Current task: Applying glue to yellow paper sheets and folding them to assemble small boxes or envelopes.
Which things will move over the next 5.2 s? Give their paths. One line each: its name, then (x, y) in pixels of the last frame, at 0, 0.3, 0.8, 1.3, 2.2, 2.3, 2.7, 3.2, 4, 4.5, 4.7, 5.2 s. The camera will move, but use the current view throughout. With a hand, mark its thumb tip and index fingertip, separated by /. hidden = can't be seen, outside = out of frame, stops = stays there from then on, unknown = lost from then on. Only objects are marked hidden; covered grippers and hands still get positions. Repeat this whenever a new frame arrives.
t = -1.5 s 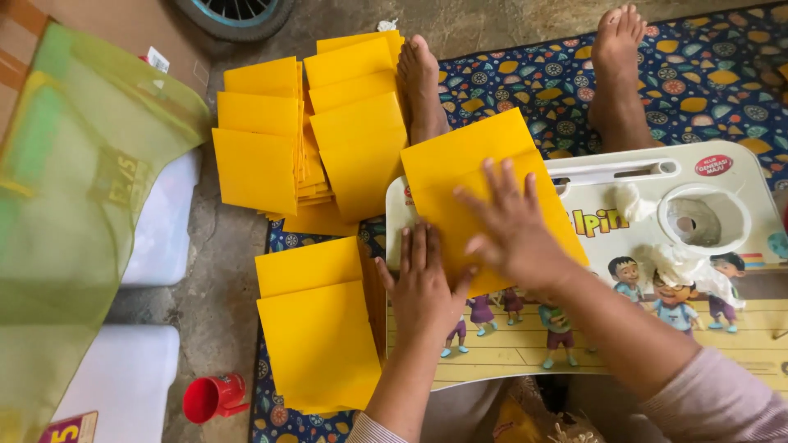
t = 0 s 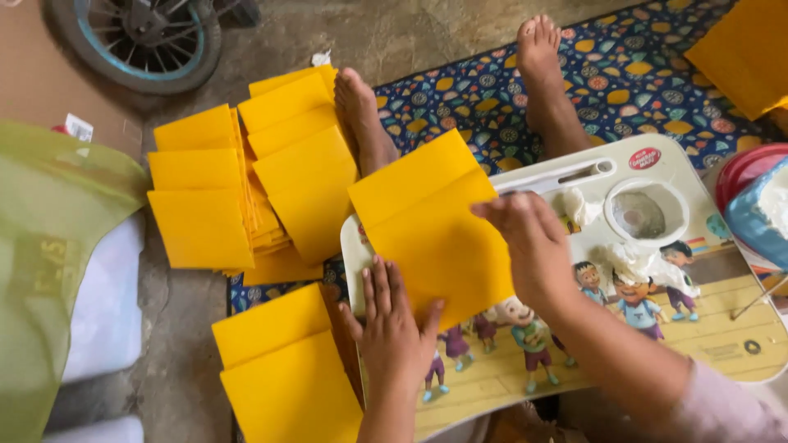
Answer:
flat yellow paper bag: (433, 234) (448, 235) (446, 234) (434, 228) (444, 230) (442, 231) (441, 224) (446, 233) (454, 241) (441, 308) (437, 320) (429, 329)
small white tissue wad: (576, 209) (576, 209) (494, 231) (421, 251) (525, 208) (491, 224) (519, 217) (555, 207) (558, 192) stops
large crumpled white wipe: (646, 265) (646, 265) (646, 265) (646, 265) (646, 265) (646, 265) (646, 265) (646, 265) (646, 265) (646, 265) (625, 254) (468, 306)
left hand: (437, 298)/(387, 265) (440, 304)/(390, 267) (440, 303)/(391, 268) (443, 304)/(381, 266) (443, 299)/(360, 266) (443, 300)/(360, 266) (444, 305)/(363, 266) (442, 301)/(366, 261) (440, 325)/(357, 301) (419, 384)/(348, 342) (417, 390)/(358, 351) (416, 389)/(338, 381)
right hand: (519, 201)/(503, 198) (634, 245)/(630, 226) (572, 210)/(566, 196) (445, 259)/(425, 249) (544, 211)/(537, 201) (511, 227)/(501, 219) (425, 285)/(407, 274) (557, 211)/(553, 189) (595, 203)/(591, 190) (631, 268)/(634, 243) (636, 268)/(633, 258) (496, 327)/(473, 316)

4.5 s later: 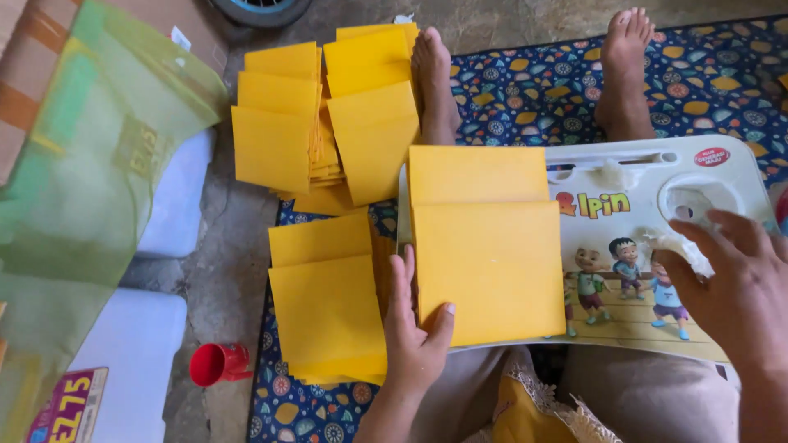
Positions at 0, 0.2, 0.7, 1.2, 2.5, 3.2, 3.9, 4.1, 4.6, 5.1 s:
flat yellow paper bag: (485, 244) (474, 261) (468, 262) (461, 261) (319, 304) (321, 292) hidden hidden hidden hidden
large crumpled white wipe: (681, 250) (668, 244) (506, 256) (398, 276) (577, 249) (550, 261) stops
left hand: (449, 305)/(396, 254) (441, 318)/(398, 271) (441, 316)/(379, 285) (438, 317)/(369, 291) (314, 323)/(293, 305) (351, 309)/(308, 282) outside outside outside outside
right hand: (670, 253)/(681, 230) (675, 261)/(674, 251) (526, 281)/(507, 267) (425, 290)/(410, 281) (592, 243)/(585, 233) (639, 273)/(634, 253) outside outside outside outside

